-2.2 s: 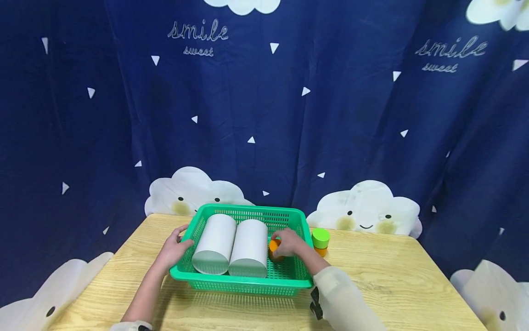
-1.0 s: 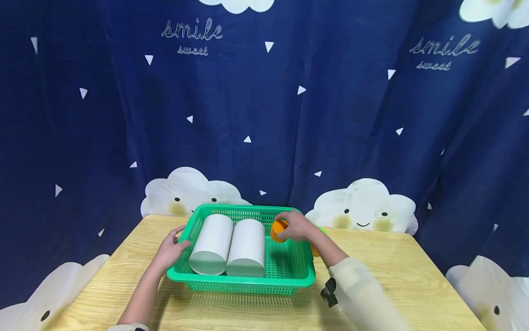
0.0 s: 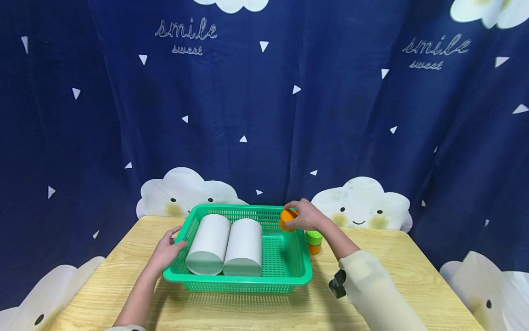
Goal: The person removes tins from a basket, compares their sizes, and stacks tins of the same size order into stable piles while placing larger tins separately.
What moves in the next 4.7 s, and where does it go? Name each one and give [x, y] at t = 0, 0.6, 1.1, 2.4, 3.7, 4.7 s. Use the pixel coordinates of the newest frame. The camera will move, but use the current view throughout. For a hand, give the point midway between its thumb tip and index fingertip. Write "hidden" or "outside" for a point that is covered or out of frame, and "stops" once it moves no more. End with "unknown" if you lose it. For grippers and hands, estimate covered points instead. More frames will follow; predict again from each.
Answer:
small orange tin: [288, 220] [297, 218] [307, 219] [316, 225] [315, 226] hidden
right hand: [288, 217] [296, 215] [306, 216] [317, 221] [315, 215] [299, 211]

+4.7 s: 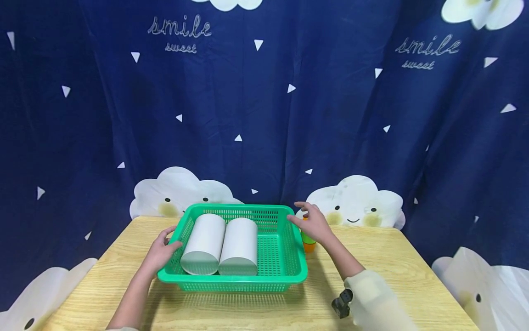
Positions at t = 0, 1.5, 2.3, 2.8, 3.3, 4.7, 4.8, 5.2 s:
large white tin: [239, 246] [239, 246] [239, 246] [239, 246] [239, 246] [249, 240] stops
right hand: [294, 210] [258, 229] [251, 228] [249, 229] [247, 232] [254, 221] stops

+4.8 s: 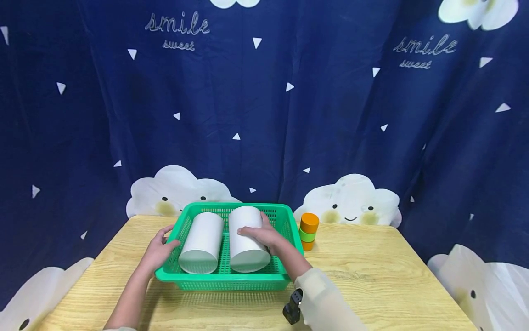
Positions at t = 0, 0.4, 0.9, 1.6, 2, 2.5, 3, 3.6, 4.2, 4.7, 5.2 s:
large white tin: [248, 239] [249, 239] [252, 235] [261, 230] [268, 227] [281, 225] [297, 222] [314, 220] [330, 220] [340, 223] [346, 227]
right hand: [254, 220] [255, 220] [257, 215] [267, 209] [274, 208] [288, 206] [303, 204] [323, 202] [340, 203] [350, 207] [357, 213]

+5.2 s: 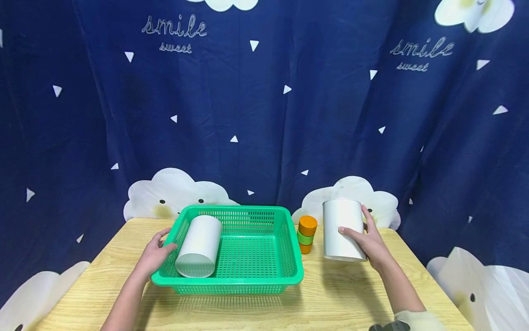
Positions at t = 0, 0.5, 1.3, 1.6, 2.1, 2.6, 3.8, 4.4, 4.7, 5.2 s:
right hand: [355, 215] [357, 220] [350, 227] [348, 227] [345, 228] stops

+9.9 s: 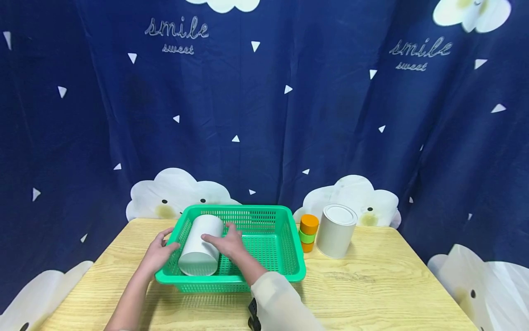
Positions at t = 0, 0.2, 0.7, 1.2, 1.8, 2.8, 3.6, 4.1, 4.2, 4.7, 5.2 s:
large white tin: [202, 245] [202, 245] [202, 245] [202, 245] [202, 243] [223, 232] [239, 228] [254, 224] [257, 225] [273, 225] [288, 226]
right hand: [218, 228] [213, 230] [212, 232] [211, 234] [211, 232] [230, 223] [247, 218] [263, 215] [267, 215] [282, 216] [299, 218]

